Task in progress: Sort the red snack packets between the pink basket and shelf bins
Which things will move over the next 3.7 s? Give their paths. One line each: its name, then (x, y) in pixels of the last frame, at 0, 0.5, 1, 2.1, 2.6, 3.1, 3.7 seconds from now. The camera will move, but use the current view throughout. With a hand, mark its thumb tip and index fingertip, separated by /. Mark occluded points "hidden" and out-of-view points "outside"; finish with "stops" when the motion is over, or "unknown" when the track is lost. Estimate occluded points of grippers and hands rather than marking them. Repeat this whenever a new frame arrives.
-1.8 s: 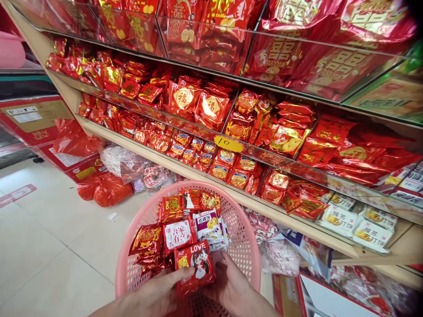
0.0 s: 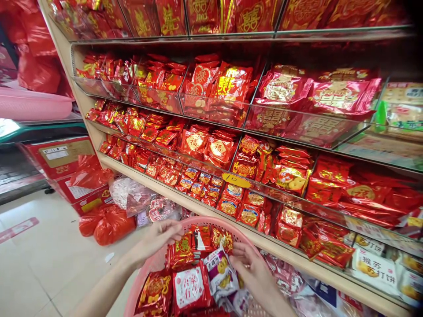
white and purple snack packets: (221, 273) (229, 282) (239, 288) (237, 281) (240, 287) stops
left hand: (184, 227)/(185, 232) (206, 253)/(206, 244) (226, 302)/(227, 259) (231, 298)/(238, 260) (232, 297)/(244, 250) (232, 296)/(245, 247) (234, 292)/(245, 251)
right hand: (232, 258)/(232, 248) (260, 292)/(259, 278) (243, 292)/(241, 290) unknown

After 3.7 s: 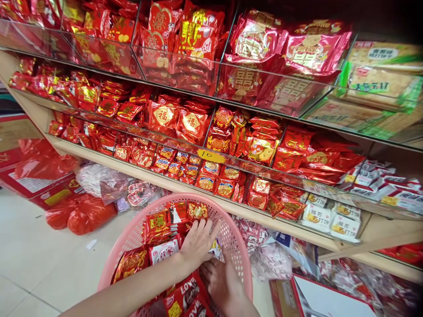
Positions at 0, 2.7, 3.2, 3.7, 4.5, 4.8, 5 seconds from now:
red LOVE snack packets: (188, 300) (190, 296) (190, 292) (189, 290) (190, 286) (192, 283) (198, 283)
white and purple snack packets: (215, 249) (209, 240) stops
left hand: (210, 254)/(219, 220) outside outside unknown
right hand: (224, 241)/(205, 253) (196, 280)/(197, 274) (196, 277)/(196, 271) (196, 276)/(196, 271) (198, 272)/(196, 267) (199, 271)/(198, 267) (202, 269)/(200, 266)

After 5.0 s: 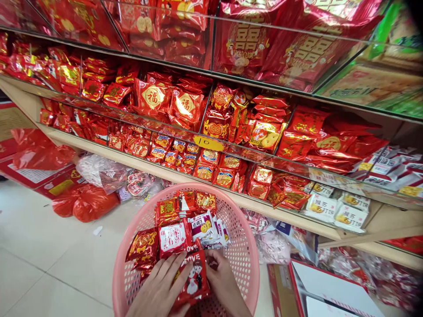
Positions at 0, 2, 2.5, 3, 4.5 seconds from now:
red LOVE snack packets: (192, 276) (198, 269) (197, 261) (192, 263) (194, 274)
left hand: (184, 295)/(192, 265) (190, 287)/(200, 245) (197, 280)/(198, 240) unknown
right hand: (198, 259)/(196, 256) (205, 244)/(194, 255) unknown

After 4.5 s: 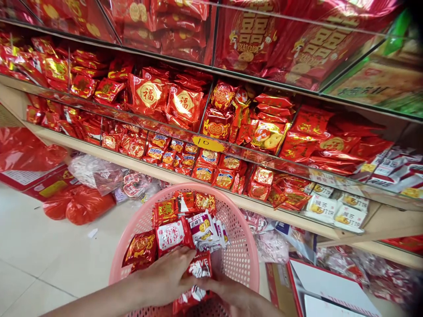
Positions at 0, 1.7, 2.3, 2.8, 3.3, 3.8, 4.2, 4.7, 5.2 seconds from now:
small red and blue cookie packets: hidden hidden hidden (164, 160) (170, 158) (172, 160) (172, 162) (167, 162) (174, 172)
left hand: (196, 277)/(200, 257) (198, 316)/(206, 285) (147, 167)/(148, 171) (156, 151)/(156, 154) (160, 147)/(163, 150) (160, 144)/(164, 146) (155, 148)/(151, 150) (159, 169)/(156, 172) (180, 188)/(175, 192)
right hand: (199, 284)/(192, 262) (201, 269)/(195, 261) (171, 167)/(173, 173) (166, 156)/(168, 161) (170, 153)/(173, 157) (176, 157)/(177, 165) (178, 160)/(178, 167) (176, 166)/(179, 172) (184, 176)/(188, 183)

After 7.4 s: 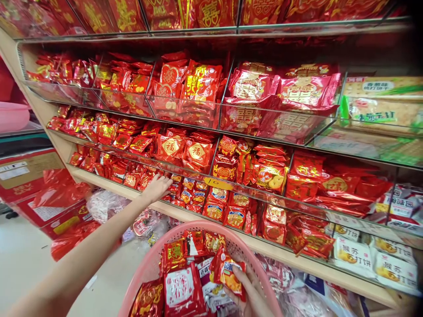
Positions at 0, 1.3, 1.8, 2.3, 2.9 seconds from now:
small red and blue cookie packets: (229, 273) outside outside outside hidden
small red and blue cookie packets: hidden (172, 203) (178, 208) (199, 241) outside
left hand: (169, 190)/(170, 186) (169, 205)/(169, 204) (175, 211)/(175, 207) (201, 247)/(200, 235) outside
right hand: (235, 263)/(236, 254) outside outside outside outside

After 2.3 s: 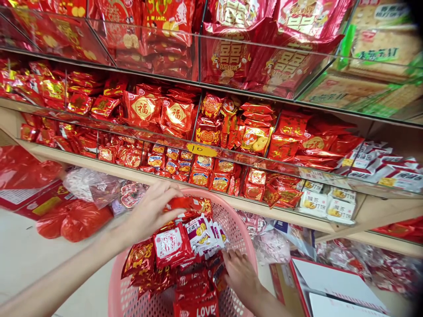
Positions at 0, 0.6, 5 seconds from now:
small red and blue cookie packets: (181, 205) (234, 275) hidden
left hand: (183, 210)/(182, 200) (232, 282)/(226, 272) (173, 168)/(169, 162)
right hand: (229, 274)/(221, 257) (253, 311)/(241, 299) unknown

